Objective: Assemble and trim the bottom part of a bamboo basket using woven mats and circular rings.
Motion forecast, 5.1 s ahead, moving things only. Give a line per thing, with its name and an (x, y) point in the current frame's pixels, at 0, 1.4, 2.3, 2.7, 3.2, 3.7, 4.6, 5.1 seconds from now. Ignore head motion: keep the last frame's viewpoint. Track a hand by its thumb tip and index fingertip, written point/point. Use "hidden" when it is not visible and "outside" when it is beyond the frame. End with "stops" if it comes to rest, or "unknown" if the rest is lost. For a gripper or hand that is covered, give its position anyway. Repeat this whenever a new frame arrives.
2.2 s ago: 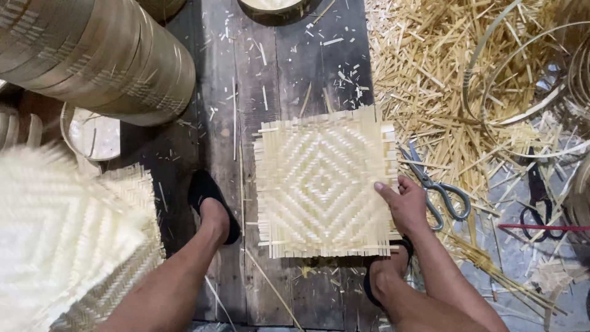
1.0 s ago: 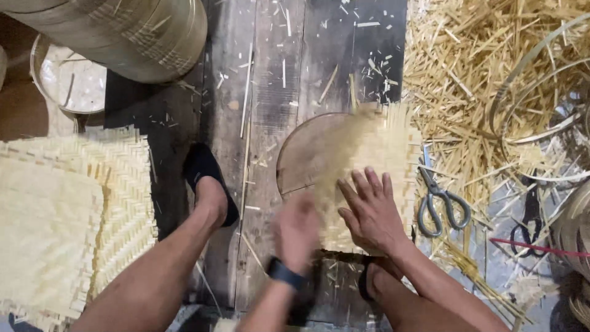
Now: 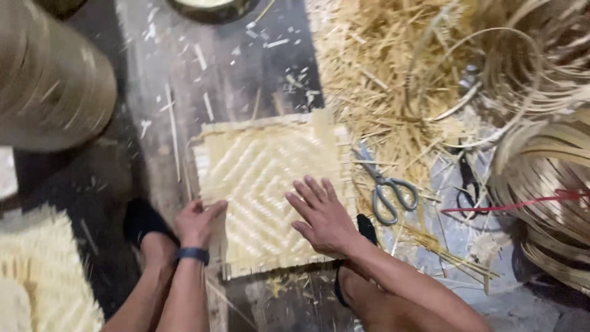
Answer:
thin bamboo ring: (479, 88) (423, 322) (306, 156) (298, 189) (269, 158) (266, 178) (279, 187) (279, 182)
left hand: (222, 203)/(216, 201) (301, 230)/(336, 262) (181, 185)/(209, 177) (181, 181)/(191, 200) (170, 190)/(184, 209) (171, 195)/(185, 201) (217, 195)/(213, 192) (220, 196)/(217, 194)
right hand: (295, 221)/(292, 191) (336, 271)/(397, 238) (415, 156)/(405, 124) (386, 161)/(375, 134) (377, 197)/(375, 154) (349, 174)/(342, 152) (335, 172)/(338, 165) (336, 174)/(341, 167)

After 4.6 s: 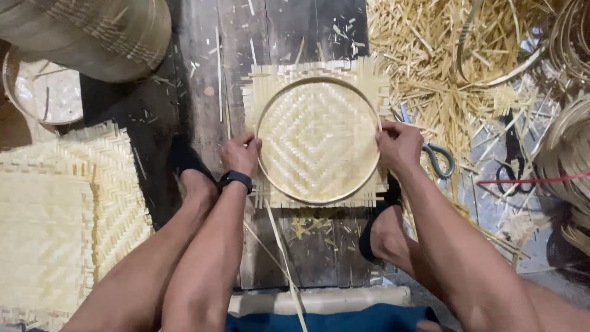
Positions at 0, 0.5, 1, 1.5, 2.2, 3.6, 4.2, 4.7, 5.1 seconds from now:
square woven bamboo mat: (316, 136) (316, 136) (316, 136) (316, 136) (328, 133) (312, 137) (315, 152) (315, 214) hidden
round wooden mold: hidden hidden hidden hidden hidden hidden hidden (339, 152) (324, 164)
thin bamboo ring: (318, 140) (318, 136) (319, 138) (318, 141) (332, 142) (312, 141) (315, 155) (337, 153) (322, 167)
grey-blue scissors: (424, 148) (424, 148) (424, 148) (424, 148) (424, 148) (424, 148) (424, 148) (424, 148) (416, 159)
left hand: (258, 139)/(253, 135) (259, 141)/(256, 140) (259, 137)/(255, 135) (254, 140)/(252, 135) (319, 74)/(319, 74) (225, 135)/(226, 142) (250, 123)/(267, 133) (262, 118)/(276, 119) (334, 139)/(288, 129)
right hand: (379, 131)/(383, 125) (380, 133)/(385, 128) (378, 131)/(381, 127) (377, 129)/(381, 127) (299, 192)/(299, 157) (481, 57)/(475, 81) (381, 132)/(364, 142) (418, 144)/(396, 140) (415, 188)/(433, 171)

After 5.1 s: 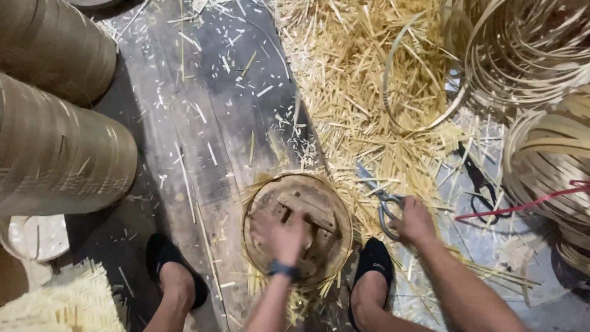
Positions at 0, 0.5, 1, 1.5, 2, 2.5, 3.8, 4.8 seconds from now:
round wooden mold: (298, 229) (289, 222) (291, 224) (293, 227) (285, 224) (289, 222) (286, 228) (277, 234)
thin bamboo ring: (298, 231) (289, 224) (291, 226) (294, 228) (286, 225) (290, 224) (287, 229) (278, 236)
grey-blue scissors: (383, 196) (388, 215) (361, 194) (350, 187) (336, 187) (343, 184) (333, 188) (336, 194)
left hand: (298, 204)/(257, 205) (325, 220)/(291, 194) (324, 235)/(300, 196) (319, 250)/(313, 205) (322, 219)/(284, 205) (322, 241)/(294, 209) (322, 222)/(282, 195) (304, 264)/(297, 218)
right hand: (393, 223)/(404, 202) (382, 224)/(390, 211) (364, 209)/(377, 191) (355, 200)/(367, 183) (344, 198)/(353, 179) (353, 200)/(366, 188) (349, 201)/(353, 179) (346, 206)/(355, 191)

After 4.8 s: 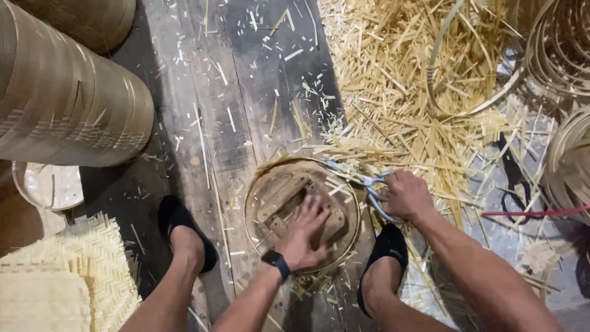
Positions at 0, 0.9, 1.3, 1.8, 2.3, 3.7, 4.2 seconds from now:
round wooden mold: (301, 214) (304, 213) (306, 211) (308, 218) (308, 215) (307, 224) (316, 229)
thin bamboo ring: (301, 216) (304, 213) (306, 212) (308, 219) (308, 216) (307, 224) (315, 227)
grey-blue scissors: (367, 182) (365, 180) (360, 173) (378, 184) (388, 167) (393, 176) (410, 181)
left hand: (326, 248)/(324, 201) (346, 230)/(311, 196) (341, 247)/(319, 205) (317, 265)/(322, 217) (313, 278)/(318, 227) (342, 220)/(318, 194) (332, 176)/(323, 176)
right hand: (377, 195)/(388, 181) (375, 192)/(390, 185) (371, 186)/(388, 183) (386, 193)/(394, 185) (392, 176)/(404, 176) (392, 192)/(405, 190) (363, 217)/(368, 219)

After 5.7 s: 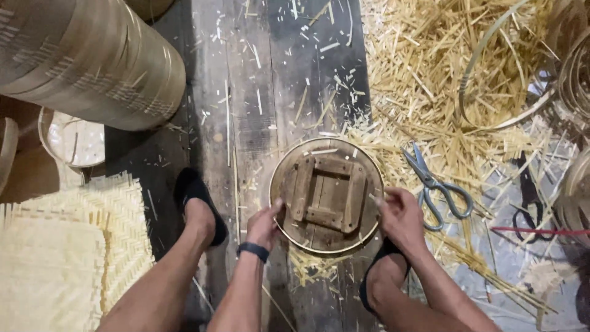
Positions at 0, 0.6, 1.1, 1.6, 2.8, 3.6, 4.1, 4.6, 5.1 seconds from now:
square woven bamboo mat: hidden (304, 180) (301, 45) outside hidden hidden hidden hidden hidden
square woven bamboo mat: (51, 275) (51, 275) (51, 275) (34, 268) (322, 196) (335, 184) (335, 181) (333, 186) (351, 187)
round wooden mold: (327, 195) (373, 203) (443, 199) (348, 184) hidden hidden hidden hidden hidden
thin bamboo ring: (327, 196) (306, 178) (301, 45) outside hidden hidden hidden hidden hidden
thin bamboo ring: (509, 66) (509, 66) (509, 66) (509, 66) (509, 66) (509, 66) (509, 66) (509, 66) outside
left hand: (278, 203)/(274, 206) (247, 190)/(245, 182) (288, 119)/(293, 121) (142, 234)/(63, 220) (346, 266)/(346, 244) (275, 191)/(268, 192) (282, 189)/(269, 189) (286, 186)/(266, 182) (308, 142)/(287, 122)
right hand: (378, 206)/(385, 196) (410, 199)/(402, 193) (485, 225)/(466, 198) (407, 175)/(386, 171) (404, 182)/(395, 187) (334, 215)/(333, 186) (334, 205)/(332, 177) (461, 110)/(499, 90) (583, 95)/(584, 79)

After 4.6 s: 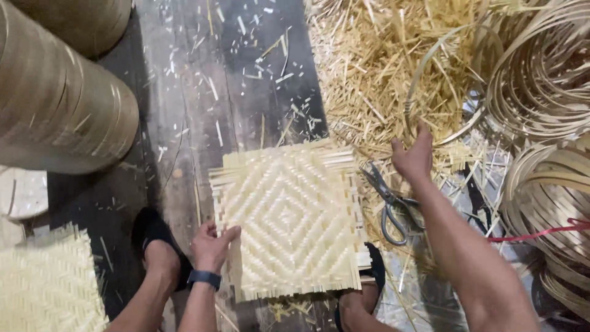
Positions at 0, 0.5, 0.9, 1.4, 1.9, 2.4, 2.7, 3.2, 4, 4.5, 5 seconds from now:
square woven bamboo mat: (289, 219) (304, 226) (304, 226) (304, 226) (304, 226) (304, 226) (304, 226) (304, 226) (304, 226) (300, 205) (293, 204)
thin bamboo ring: (449, 85) (504, 67) outside outside (350, 254) (315, 202) (307, 210) (302, 212) (308, 215) (305, 210) (297, 206)
left hand: (238, 228)/(217, 225) (250, 194)/(225, 177) (351, 304)/(375, 322) (302, 248)/(342, 299) (231, 208)/(254, 225) (219, 225)/(232, 212) (230, 223)/(228, 212) (243, 223)/(239, 222) (250, 225)/(246, 221) (289, 153)/(289, 149) (283, 140)/(283, 147)
right hand: (394, 139)/(422, 121) (484, 133)/(483, 121) (399, 302)/(471, 266) (339, 285)/(371, 258) (467, 191)/(446, 229) (404, 209)/(395, 183) (369, 201)/(371, 185) (360, 197)/(365, 187) (366, 202)/(369, 196) (280, 272)/(272, 243) (295, 143)/(295, 142)

